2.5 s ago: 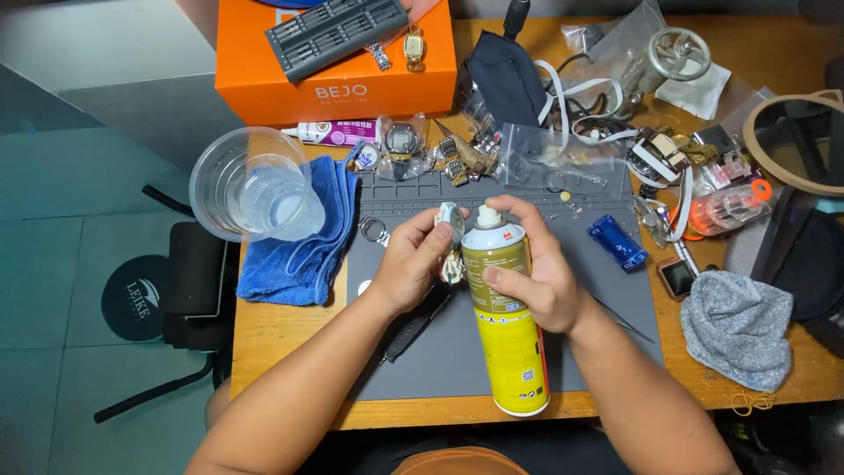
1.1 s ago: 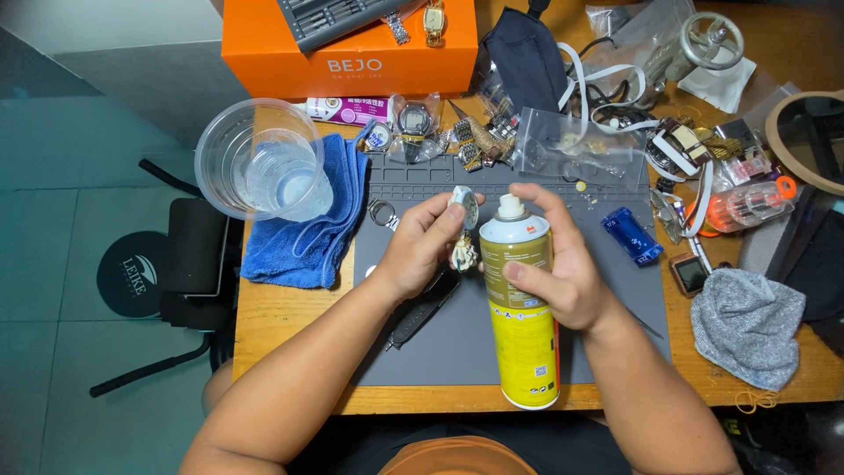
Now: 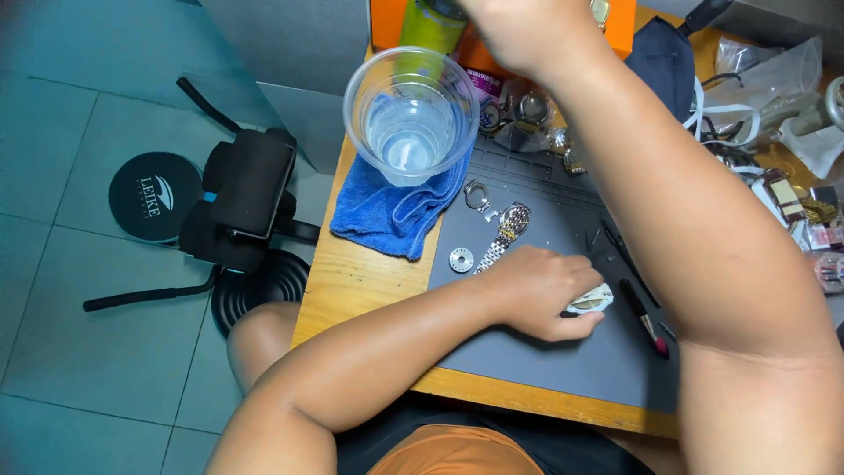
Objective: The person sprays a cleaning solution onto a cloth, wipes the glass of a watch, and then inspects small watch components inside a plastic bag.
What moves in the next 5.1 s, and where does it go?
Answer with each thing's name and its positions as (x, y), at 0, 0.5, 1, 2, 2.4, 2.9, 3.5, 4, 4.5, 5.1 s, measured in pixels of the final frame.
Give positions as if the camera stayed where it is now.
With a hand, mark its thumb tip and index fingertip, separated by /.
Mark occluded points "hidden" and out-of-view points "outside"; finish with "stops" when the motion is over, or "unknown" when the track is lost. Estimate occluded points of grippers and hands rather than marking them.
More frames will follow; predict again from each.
light blue leopard-print watch: (589, 300) (584, 301) (585, 313) (545, 277) (553, 274) (562, 259) (542, 249) (555, 242) (543, 250) (552, 272)
grey cloth: (824, 386) (824, 386) (824, 386) (615, 253) (606, 268) (614, 283) (663, 271) (626, 244) (618, 255) (593, 265)
left hand: (600, 318)/(591, 290) (595, 319)/(590, 290) (590, 331)/(595, 300) (544, 226)/(593, 264) (556, 244)/(571, 295) (568, 215)/(595, 259) (549, 211)/(607, 232) (534, 190)/(588, 234) (532, 194)/(602, 221) (538, 218)/(585, 278)

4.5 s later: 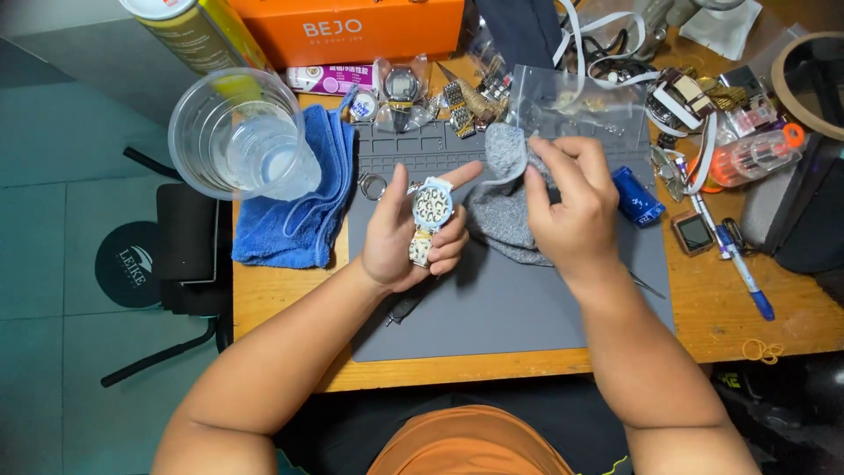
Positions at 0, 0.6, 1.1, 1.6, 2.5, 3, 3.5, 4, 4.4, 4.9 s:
light blue leopard-print watch: (430, 215) (447, 233) (448, 237) (450, 255) (457, 214) (450, 219) (457, 224) (457, 229) (445, 226) (458, 219)
grey cloth: (505, 198) (490, 214) (491, 208) (492, 205) (499, 195) (491, 198) (478, 216) (479, 212) (477, 211) (483, 196)
left hand: (395, 165)/(483, 170) (418, 185)/(480, 230) (433, 199)/(498, 224) (425, 178)/(489, 184) (436, 216)/(476, 183) (427, 234)/(468, 174) (428, 228)/(488, 176) (431, 225)/(472, 161) (430, 212)/(475, 168) (441, 213)/(491, 186)
right hand: (534, 168)/(527, 148) (490, 203)/(475, 185) (503, 205)/(484, 189) (470, 228)/(453, 209) (464, 241)/(458, 237) (472, 234)/(463, 233) (468, 236)/(483, 214) (458, 246)/(472, 203) (470, 227)/(471, 209) (464, 227)/(463, 220)

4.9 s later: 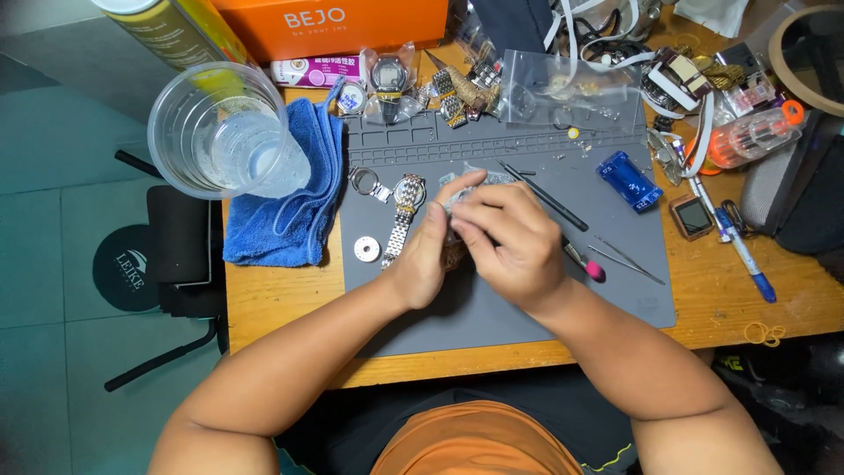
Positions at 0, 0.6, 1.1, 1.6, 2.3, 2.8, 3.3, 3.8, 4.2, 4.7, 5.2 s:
light blue leopard-print watch: (451, 211) (445, 192) (452, 202) (450, 203) (436, 193) (409, 185) (415, 190) (421, 194) (422, 193) (409, 180) (405, 182)
grey cloth: (475, 186) (492, 187) (477, 179) (483, 176) (489, 188) (487, 197) stops
left hand: (432, 205)/(483, 176) (432, 202)/(460, 167) (449, 209)/(468, 165) (450, 211)/(469, 165) (438, 195)/(450, 168) (433, 199)/(428, 161) (439, 205)/(438, 166) (444, 204)/(447, 169) (441, 204)/(447, 170) (430, 207)/(435, 160) (425, 212)/(433, 172)
right hand: (457, 218)/(455, 211) (454, 231)/(451, 236) (472, 212)/(461, 213) (463, 215)/(456, 219) (452, 235)/(447, 238) (517, 194)/(514, 197) (510, 197)/(506, 200) stops

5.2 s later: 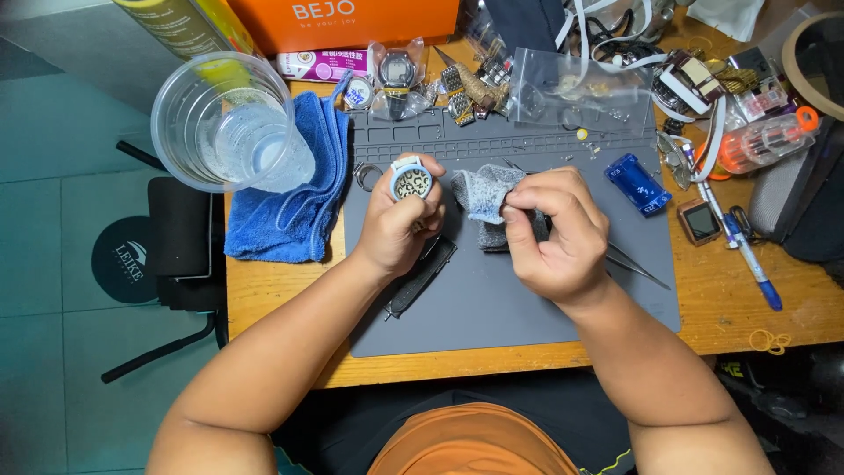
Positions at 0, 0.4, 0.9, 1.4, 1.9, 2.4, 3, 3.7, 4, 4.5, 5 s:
light blue leopard-print watch: (410, 181) (418, 181) (458, 222) (440, 187) (442, 194) (448, 195) (512, 184) (646, 140) (648, 143) (647, 159) (567, 234)
grey cloth: (487, 199) (487, 199) (480, 183) (501, 194) (818, 269) (780, 261) stops
clear plastic zip bag: (582, 90) (582, 90) (582, 90) (582, 90) (582, 90) (582, 90) (582, 90) (582, 90) (584, 92) (577, 78) (476, 288)
left hand: (430, 212)/(439, 171) (437, 212)/(446, 166) (441, 199)/(483, 186) (425, 187)/(456, 164) (424, 169)/(456, 173) (440, 234)/(463, 163) (477, 218)/(488, 188) (515, 90)/(524, 42) (535, 87)/(511, 64) (509, 60)/(516, 50) (505, 239)/(457, 243)
right hand: (513, 200)/(510, 202) (514, 198)/(511, 200) (472, 211)/(464, 208) (483, 229)/(464, 232) outside (589, 240)/(585, 205) (516, 192)/(513, 156) (659, 142)/(651, 110) (664, 142)/(653, 109) (659, 155)/(646, 123) (526, 243)/(534, 196)

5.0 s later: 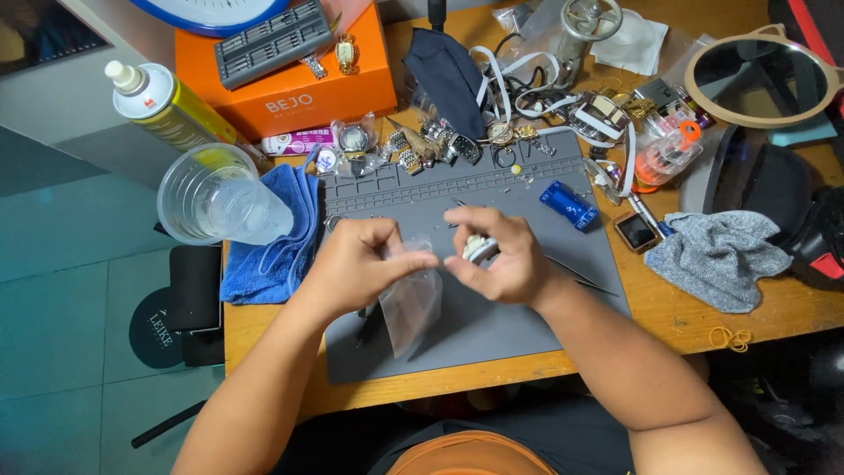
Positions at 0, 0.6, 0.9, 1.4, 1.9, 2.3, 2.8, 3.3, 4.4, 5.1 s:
light blue leopard-print watch: (480, 248) (470, 255) (466, 260) (450, 285) (454, 275) (472, 218) (449, 246) (450, 235) (519, 190) (468, 282)
clear plastic zip bag: (409, 301) (378, 294) (384, 286) (414, 261) (400, 256) (413, 237) (369, 273) (404, 286) (392, 284) (378, 290)
left hand: (432, 258)/(395, 266) (464, 262)/(435, 240) (447, 281)/(450, 257) (431, 304)/(420, 244) (418, 279)/(422, 239) (430, 260)/(425, 218) (431, 261)/(421, 265) (456, 223)/(468, 247) (438, 218)/(468, 233) (440, 230)/(451, 214)
right hand: (449, 260)/(446, 219) (439, 255)/(444, 256) (442, 260)/(446, 255) (435, 284)/(417, 276) (442, 272)/(421, 263) (467, 231)/(483, 194) (446, 253)/(437, 229) (465, 218)/(477, 181) (560, 158)/(553, 154) (428, 296)/(414, 272)

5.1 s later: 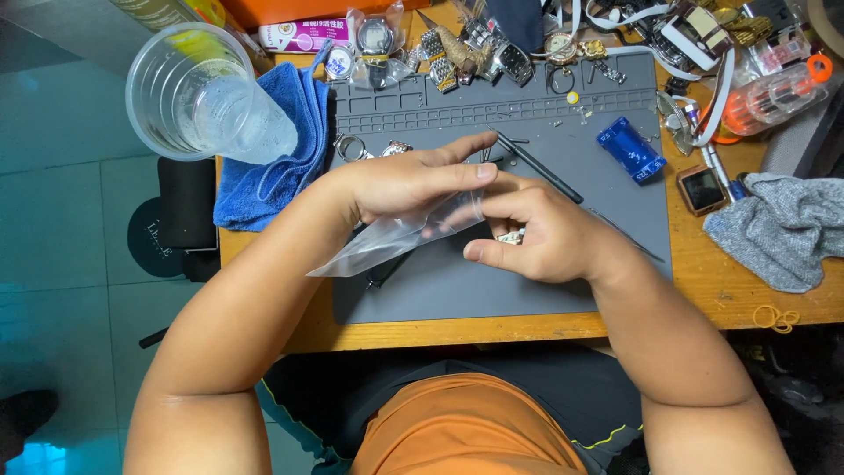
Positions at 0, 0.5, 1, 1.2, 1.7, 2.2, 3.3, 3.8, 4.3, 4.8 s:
light blue leopard-print watch: (510, 236) (507, 235) (548, 171) (565, 146) (567, 142) (527, 153) (457, 195) (426, 223) (513, 169) (527, 148)
clear plastic zip bag: (402, 235) (409, 233) (356, 215) (366, 217) (425, 226) (436, 225) (423, 221) (419, 224) (534, 159) (575, 110)
small clear plastic strip: hidden hidden hidden (507, 111) hidden hidden (502, 90) stops
left hand: (491, 169)/(494, 148) (506, 194)/(507, 141) (425, 161)/(449, 122) (390, 117)/(453, 153) (452, 126)/(506, 181) (499, 150)/(512, 193) (484, 135)/(512, 175) (483, 127)/(512, 178) (423, 117)/(510, 165) (413, 169)/(462, 149)
right hand: (461, 248)/(446, 217) (460, 235)/(453, 226) (553, 113)/(540, 99) (529, 120)/(547, 88) (596, 117)/(604, 78) (553, 137)/(563, 125) (495, 160)/(500, 153) (458, 202)/(465, 209) (607, 155)/(574, 145) (559, 131)/(591, 143)

